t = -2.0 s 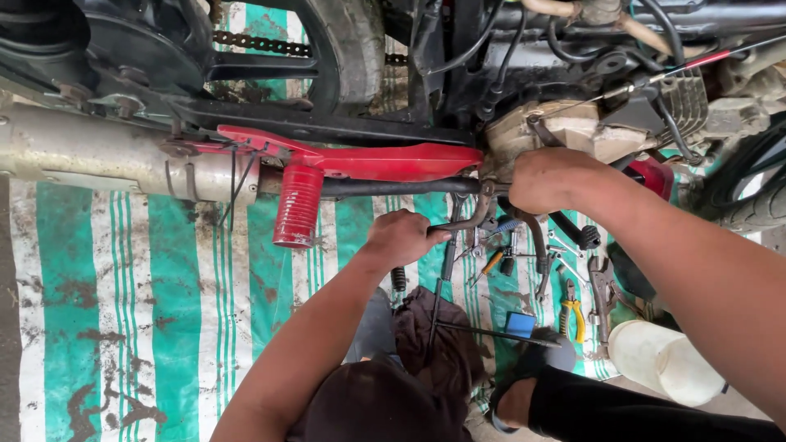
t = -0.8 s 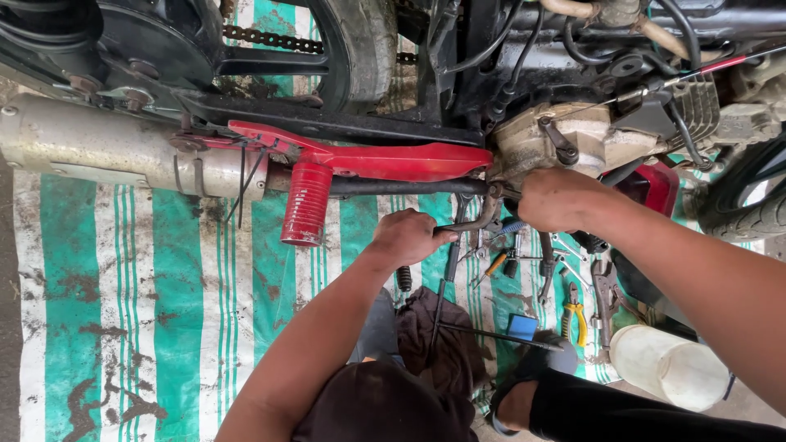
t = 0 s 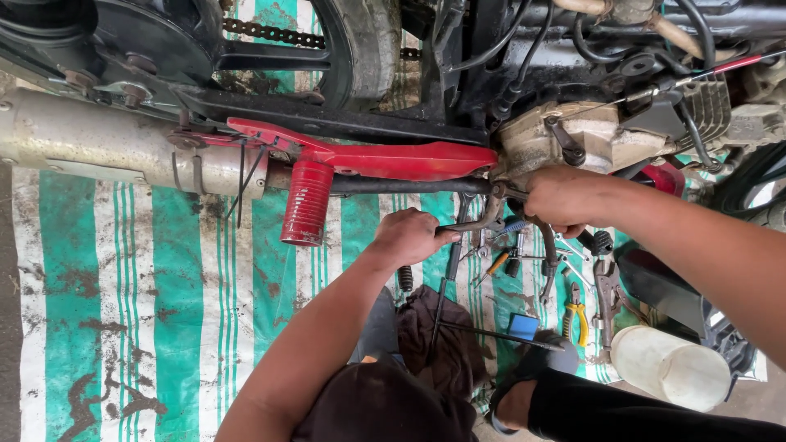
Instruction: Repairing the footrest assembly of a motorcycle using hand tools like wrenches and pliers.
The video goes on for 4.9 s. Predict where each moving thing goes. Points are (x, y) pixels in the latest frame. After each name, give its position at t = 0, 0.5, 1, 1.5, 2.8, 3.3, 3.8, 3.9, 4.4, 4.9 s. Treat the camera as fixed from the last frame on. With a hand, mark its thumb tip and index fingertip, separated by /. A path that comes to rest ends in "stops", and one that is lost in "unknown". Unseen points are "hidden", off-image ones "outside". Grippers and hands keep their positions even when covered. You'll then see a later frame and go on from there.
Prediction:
dark metal pliers: (517, 195) (511, 190) (510, 191) (494, 209) (524, 203) (517, 197) (510, 201) (509, 200) (508, 197) (501, 206)
right hand: (530, 211)/(538, 225) (516, 208)/(516, 217) (510, 212)/(518, 218) (479, 224)/(486, 235) (545, 215)/(552, 216) (533, 196)/(535, 211) (523, 220)/(527, 231) (522, 219)/(527, 232) (509, 213)/(505, 224) (488, 220)/(497, 235)

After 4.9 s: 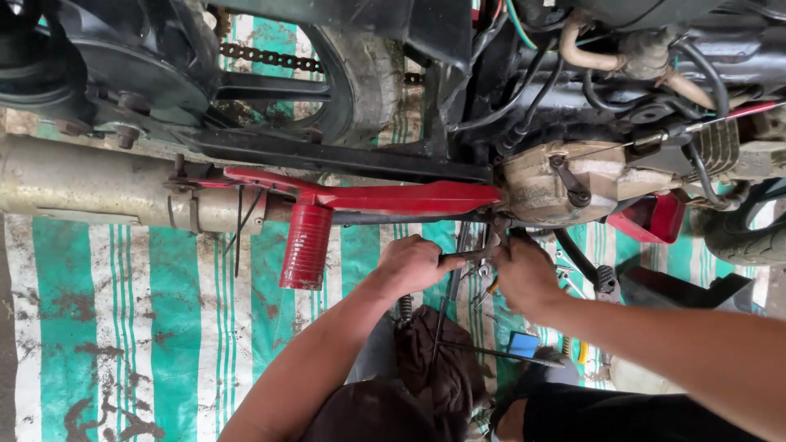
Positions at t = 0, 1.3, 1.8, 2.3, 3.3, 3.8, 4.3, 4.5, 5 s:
metal kick-start lever: (473, 255) (470, 260) (472, 258) (472, 257) (470, 255) (463, 251) (452, 252) (456, 254) (448, 247)
dark metal pliers: (504, 237) (519, 232) (516, 226) (511, 229) (505, 237) (491, 228) (487, 235) (483, 239) (538, 406)
left hand: (462, 261)/(428, 274) (461, 261)/(426, 279) (463, 263)/(427, 277) (460, 260)/(428, 275) (457, 263)/(426, 276) (454, 259)/(427, 268) (449, 260)/(414, 269) (452, 262)/(414, 272) (442, 256)/(403, 268)
right hand: (491, 253)/(499, 266) (531, 236)/(542, 246) (527, 238)/(542, 241) (519, 245)/(519, 257) (502, 269)/(505, 269) (480, 252)/(486, 251) (485, 247)/(478, 256) (475, 251)/(468, 261) (557, 438)/(563, 424)

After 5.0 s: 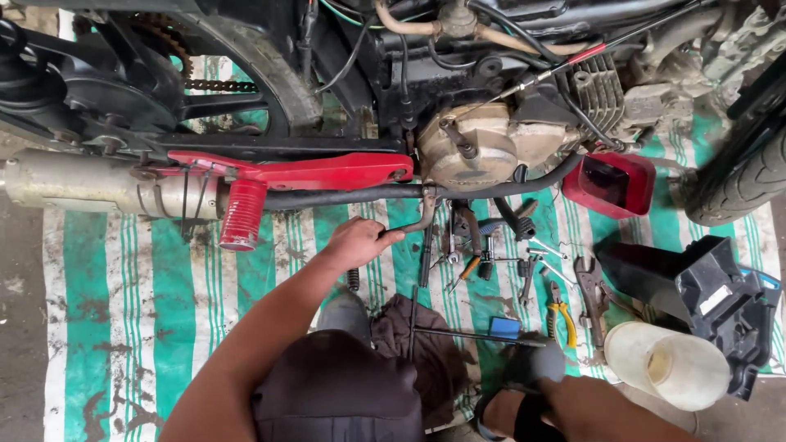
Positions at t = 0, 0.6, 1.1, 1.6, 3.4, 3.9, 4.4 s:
metal kick-start lever: (409, 228) (437, 205) (406, 219) (411, 215) (397, 220) (399, 219) (407, 220)
dark metal pliers: (526, 384) (567, 351) (565, 356) (565, 353) hidden hidden hidden
left hand: (402, 235)/(373, 252) (437, 208)/(400, 224) (375, 201)/(367, 205) (387, 192)/(374, 197) (390, 184)/(355, 208) (391, 186)/(360, 207) (405, 192)/(371, 200)
right hand: (547, 415)/(554, 402) (588, 380)/(590, 355) (588, 389)/(599, 373) (587, 386)/(604, 374) unknown

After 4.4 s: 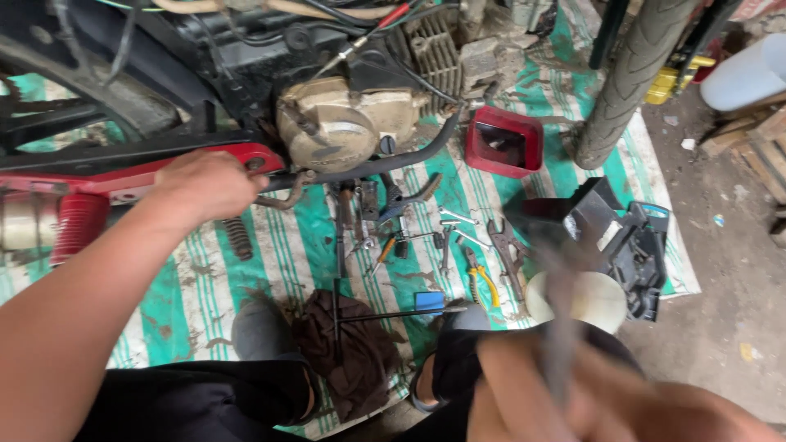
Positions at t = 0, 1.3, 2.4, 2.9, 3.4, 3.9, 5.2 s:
metal kick-start lever: (273, 203) (275, 200) (278, 204) (283, 208) (283, 209) (287, 211) (304, 222)
left hand: (258, 173)/(231, 188) (238, 182)/(236, 189) (279, 217)/(231, 226) (266, 218)/(240, 225) (267, 213)/(243, 228) (272, 212)/(257, 225) (294, 227)/(272, 249)

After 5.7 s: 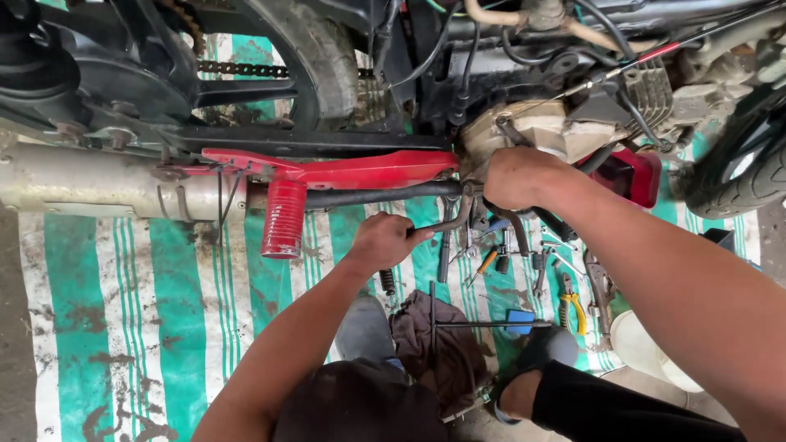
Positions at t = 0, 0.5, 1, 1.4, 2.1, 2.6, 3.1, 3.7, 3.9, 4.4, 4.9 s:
metal kick-start lever: (441, 227) (444, 231) (446, 227) (443, 228) (447, 223) (434, 229) (428, 237) (431, 236) (433, 235) (436, 232) (444, 232)
dark metal pliers: (480, 187) (483, 193) (481, 186) (482, 193) (488, 185) (492, 284) (495, 352) (499, 348) (504, 348) (505, 353) (531, 340)
left hand: (431, 230)/(399, 246) (432, 232)/(402, 248) (432, 235)/(405, 249) (432, 235)/(407, 247) (432, 235)/(406, 245) (423, 238)/(400, 243) (421, 243)/(405, 249) (422, 242)/(405, 249) stops
right hand: (493, 181)/(505, 186) (492, 205)/(501, 220) (487, 223)/(494, 214) (491, 222)/(494, 222) (514, 205)/(521, 214) (507, 302)/(504, 309) (530, 350)/(519, 342) (526, 347)/(528, 348) (523, 342)/(523, 346) (527, 354)/(518, 355) (549, 348)/(545, 353)

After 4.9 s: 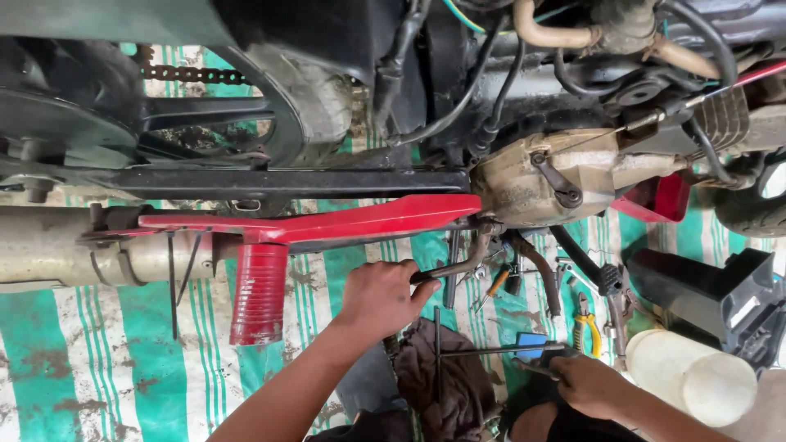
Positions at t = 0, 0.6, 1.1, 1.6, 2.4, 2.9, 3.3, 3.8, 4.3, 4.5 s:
metal kick-start lever: (452, 269) (453, 266) (453, 263) (464, 255) (481, 267) (465, 259) (471, 256) (465, 255) (460, 249) (459, 251)
dark metal pliers: (540, 370) (546, 365) (548, 371) (546, 371) (533, 365) (528, 344) (528, 342) (519, 340) stops
left hand: (433, 280)/(402, 283) (445, 281)/(412, 293) (454, 285)/(411, 301) (478, 287)/(433, 305) (472, 252)/(466, 243) (466, 210)/(421, 250) (487, 236)/(462, 235) (465, 229)/(459, 226) (458, 226)/(452, 223) (458, 226)/(452, 225)
right hand: (562, 381)/(556, 384) (561, 372)/(562, 376) (562, 379)/(562, 381) (557, 381)/(558, 381) (552, 377)/(552, 376) (553, 356)/(553, 351) (547, 352)/(547, 346) (539, 352)/(540, 348) stops

